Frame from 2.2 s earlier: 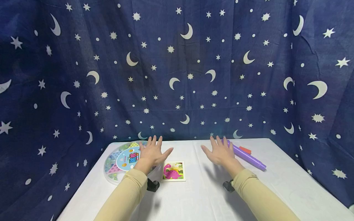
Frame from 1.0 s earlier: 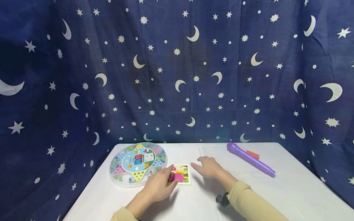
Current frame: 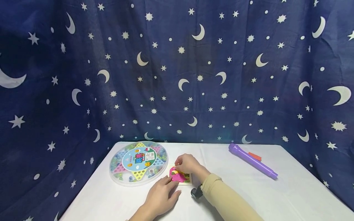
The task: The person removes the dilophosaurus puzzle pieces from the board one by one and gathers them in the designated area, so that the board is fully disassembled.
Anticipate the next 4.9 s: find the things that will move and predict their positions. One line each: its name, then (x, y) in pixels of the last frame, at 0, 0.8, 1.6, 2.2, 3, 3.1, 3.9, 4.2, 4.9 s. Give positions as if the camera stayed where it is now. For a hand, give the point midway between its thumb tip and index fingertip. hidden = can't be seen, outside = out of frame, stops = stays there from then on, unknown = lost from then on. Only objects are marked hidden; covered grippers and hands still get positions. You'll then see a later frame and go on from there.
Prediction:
pink and white dinosaur head puzzle piece: (174, 169) (173, 169) (174, 167) (177, 165) (197, 163) (198, 163) hidden hidden hidden
right hand: (176, 168) (177, 170) (176, 167) (177, 163) (198, 161) (200, 161) (191, 162) (181, 167) (180, 170)

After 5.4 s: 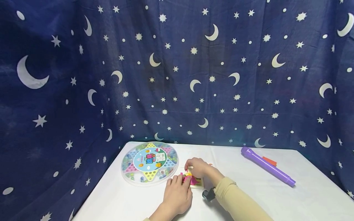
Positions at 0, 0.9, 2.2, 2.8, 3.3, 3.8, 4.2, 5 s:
pale yellow and white puzzle piece: (189, 171) (189, 169) (220, 166) stops
right hand: (190, 172) (191, 168) (223, 166) (225, 165) (208, 165) (197, 170) stops

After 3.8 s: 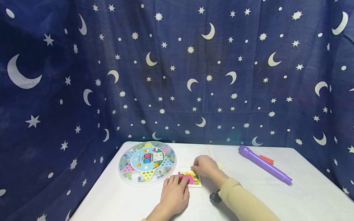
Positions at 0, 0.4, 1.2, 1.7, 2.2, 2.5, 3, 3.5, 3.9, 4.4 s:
green and white corner puzzle piece: (194, 169) (194, 169) (193, 169) (194, 169) (195, 168) (195, 167) (211, 163) (227, 166) (232, 167) (232, 166)
right hand: (195, 169) (194, 171) (194, 171) (195, 171) (194, 169) (196, 168) (211, 162) (230, 165) (236, 166) (234, 165)

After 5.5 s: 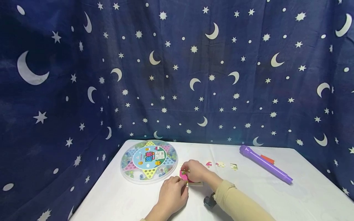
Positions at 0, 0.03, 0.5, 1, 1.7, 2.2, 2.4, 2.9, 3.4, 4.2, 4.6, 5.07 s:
pink and green edge puzzle piece: (183, 173) (183, 173) (183, 173) (183, 173) (183, 172) (185, 170) (189, 169) (201, 170) (210, 173) stops
right hand: (185, 175) (185, 175) (185, 175) (186, 175) (183, 173) (186, 170) (190, 168) (203, 170) (213, 173) (210, 171) (196, 171) (194, 174)

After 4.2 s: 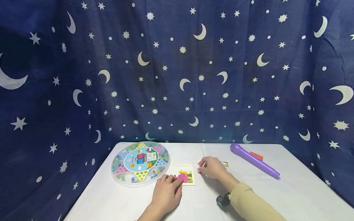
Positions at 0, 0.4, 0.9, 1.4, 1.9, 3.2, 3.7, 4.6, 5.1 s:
pink and yellow puzzle piece: (183, 174) (183, 174) (183, 174) (182, 173) (182, 172) (214, 170) (216, 172) hidden hidden
right hand: (201, 170) (187, 171) (186, 173) (185, 172) (185, 172) (216, 168) (219, 171) (192, 172) (188, 174)

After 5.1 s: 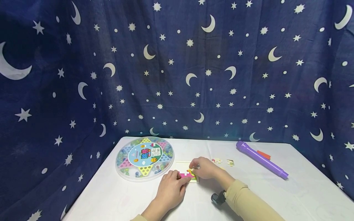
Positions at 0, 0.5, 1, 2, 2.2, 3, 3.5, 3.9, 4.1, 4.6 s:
yellow and green edge puzzle piece: (191, 171) (192, 171) (192, 170) (206, 166) (214, 166) (234, 171) (234, 173) stops
left hand: (190, 183) (190, 183) (190, 183) (190, 184) (190, 184) (188, 183) (186, 183) (180, 181) (176, 179) (175, 179)
right hand: (193, 172) (193, 172) (193, 171) (210, 166) (218, 166) (239, 171) (240, 173) (226, 170) (212, 172) (186, 175)

